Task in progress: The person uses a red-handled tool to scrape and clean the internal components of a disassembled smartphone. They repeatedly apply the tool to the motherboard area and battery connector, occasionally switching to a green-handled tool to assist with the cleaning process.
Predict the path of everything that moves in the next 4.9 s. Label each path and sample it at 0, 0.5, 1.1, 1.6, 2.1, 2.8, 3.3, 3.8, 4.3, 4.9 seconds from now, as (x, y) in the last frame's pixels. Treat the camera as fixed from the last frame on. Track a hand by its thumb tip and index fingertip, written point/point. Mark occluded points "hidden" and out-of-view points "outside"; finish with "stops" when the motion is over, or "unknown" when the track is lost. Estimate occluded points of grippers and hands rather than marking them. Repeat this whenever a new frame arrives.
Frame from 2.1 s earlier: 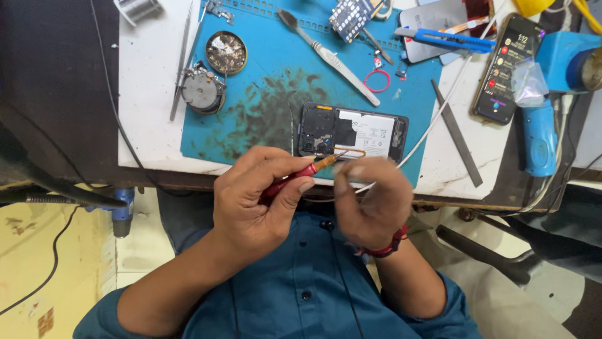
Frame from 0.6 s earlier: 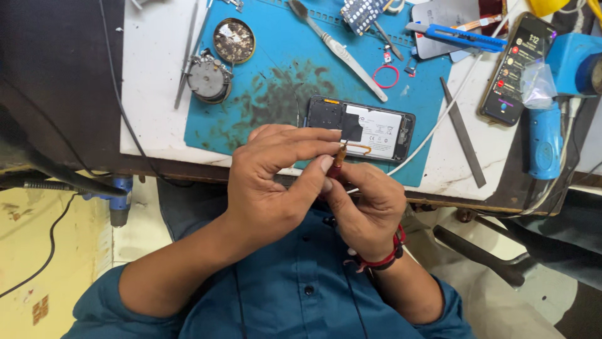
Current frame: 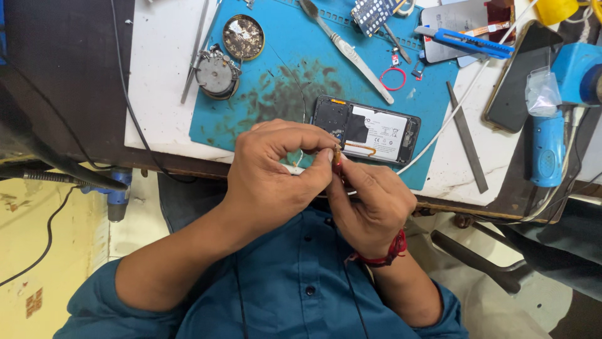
red-handled precision screwdriver: (339, 169) (332, 175) (334, 192) (346, 172) (356, 180) (353, 186) (338, 196) (344, 180) (303, 161) (320, 148)
left hand: (327, 152)/(329, 150) (323, 154)/(319, 157) (318, 149)/(327, 151) (330, 162)/(334, 156) (305, 151)/(315, 160) (306, 187)/(303, 163) (328, 184)/(337, 181) (329, 167)/(340, 158) (299, 154)/(321, 139) (316, 162)/(335, 132)
right hand: (332, 172)/(340, 154) (324, 186)/(327, 173) (350, 195)/(323, 197) (350, 179)/(340, 171) (374, 172)/(344, 177) (372, 182)/(343, 179) (354, 186)/(330, 204) (342, 182)/(349, 174) (542, 150)/(534, 134) outside

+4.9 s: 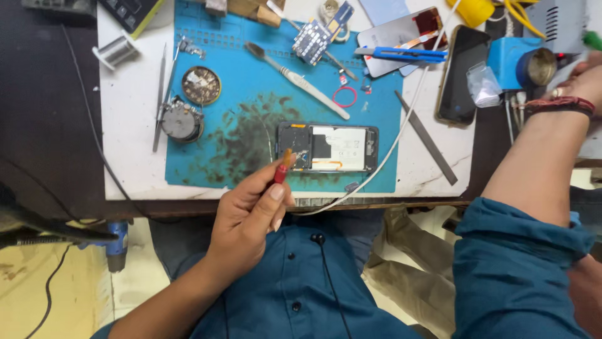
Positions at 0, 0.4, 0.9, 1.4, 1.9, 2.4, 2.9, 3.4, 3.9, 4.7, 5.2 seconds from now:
red-handled precision screwdriver: (279, 177) (279, 169) (267, 160) (265, 159) (266, 158) (264, 163) (265, 161) stops
green-handled soldering iron: (592, 40) (500, 116) (338, 191) (334, 190) (335, 189) (336, 189) (334, 189) stops
left hand: (277, 191)/(291, 159) (279, 183)/(287, 159) (271, 166)/(273, 149) (266, 161)/(271, 148) (265, 160)/(278, 155) (270, 169)/(268, 156) (264, 164)/(268, 168) (264, 162)/(271, 168) (261, 160)/(271, 169) (258, 158)/(271, 175) (262, 160)/(263, 159)
right hand: outside/(595, 55) (504, 148)/(503, 132) (332, 190)/(336, 183) (327, 187)/(331, 181) (330, 189)/(334, 181) (329, 190)/(332, 181) (327, 191)/(331, 181) (326, 192)/(331, 184) stops

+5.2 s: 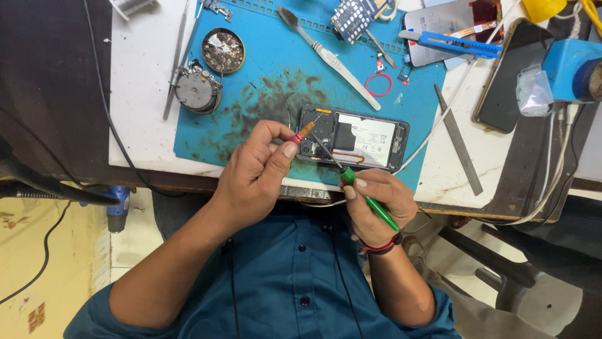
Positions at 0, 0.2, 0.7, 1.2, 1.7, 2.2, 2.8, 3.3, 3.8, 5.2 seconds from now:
left hand: (292, 145)/(292, 143) (292, 144)/(292, 144) (291, 143)/(292, 143) (289, 142)/(292, 148) (288, 139)/(292, 151) (284, 137)/(296, 160) (293, 146)/(293, 150) (291, 144)/(296, 154) (286, 139)/(296, 162) (289, 144)/(294, 149)

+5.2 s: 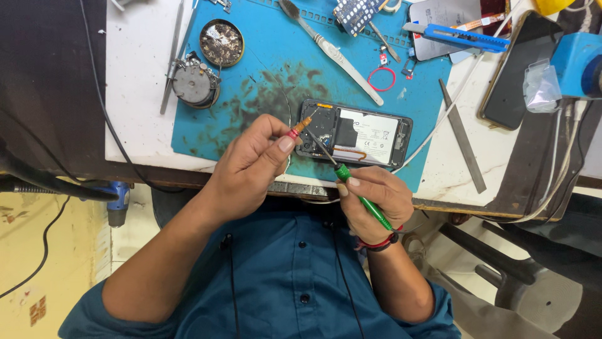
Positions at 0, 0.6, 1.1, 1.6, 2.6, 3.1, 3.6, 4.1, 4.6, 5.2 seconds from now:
red-handled precision screwdriver: (291, 136) (291, 135) (292, 136) (291, 138) (283, 140) (297, 143) (296, 145) (318, 178) (307, 187) (300, 180)
green-handled soldering iron: (353, 184) (352, 184) (352, 184) (351, 184) outside outside outside hidden hidden hidden
left hand: (288, 140)/(294, 145) (284, 137)/(294, 150) (284, 136)/(296, 153) (282, 134)/(294, 158) (275, 131)/(290, 155) (289, 140)/(302, 161) (291, 143)/(299, 161) (312, 177)/(309, 185) (307, 191)/(304, 193) (303, 186)/(302, 177)
right hand: (342, 183)/(349, 180) (342, 183)/(349, 179) (341, 182)/(348, 178) (341, 183)/(347, 180) outside outside outside (333, 188)/(333, 163) (369, 191)/(369, 187) (327, 181)/(328, 164)

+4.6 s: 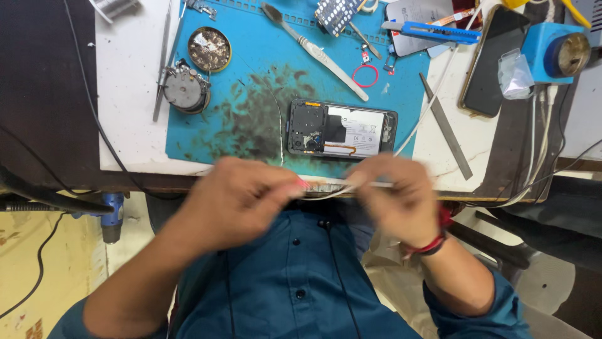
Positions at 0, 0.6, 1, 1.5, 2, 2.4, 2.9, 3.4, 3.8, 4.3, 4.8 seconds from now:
red-handled precision screwdriver: (297, 185) (290, 178) (293, 176) (293, 173) (294, 175) (302, 178) (299, 172) (307, 168) (344, 110) (327, 98) (323, 95)
left hand: (297, 188)/(295, 190) (293, 184)/(291, 176) (298, 181)/(293, 174) (297, 177)/(294, 164) (299, 176)/(300, 167) (306, 181)/(306, 173) (298, 176)/(299, 168) (289, 160)/(304, 147) (286, 158)/(288, 140) (279, 132)/(267, 103) (279, 131)/(267, 101)
right hand: (357, 185)/(357, 182) (316, 179)/(316, 161) (313, 171)/(314, 155) (319, 165)/(319, 146) (316, 165)/(304, 160) (329, 169)/(312, 164) (324, 170)/(314, 153) (315, 197)/(333, 177) (335, 115)/(366, 98) (319, 105)/(352, 86) (317, 101)/(346, 84)

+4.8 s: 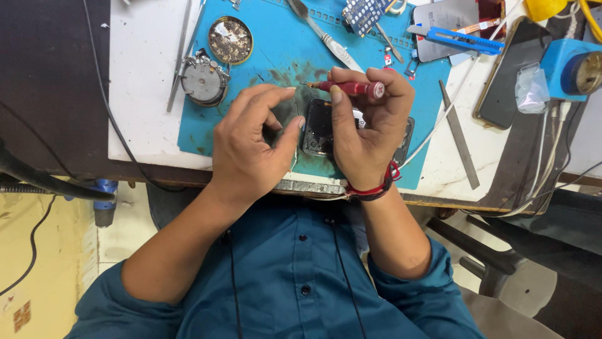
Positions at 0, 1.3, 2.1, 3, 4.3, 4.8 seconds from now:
red-handled precision screwdriver: (346, 89) (398, 131) (351, 97) (353, 134) (392, 129) (336, 162)
left hand: (298, 123)/(289, 90) (282, 127)/(282, 117) (284, 124)/(276, 91) (309, 138)/(306, 138) (268, 116)/(260, 102) (276, 128)/(291, 128)
right hand: (339, 94)/(373, 79) (409, 134)/(435, 116) (356, 99)/(385, 75) (374, 132)/(382, 123) (388, 126)/(390, 93) (295, 146)/(311, 128)

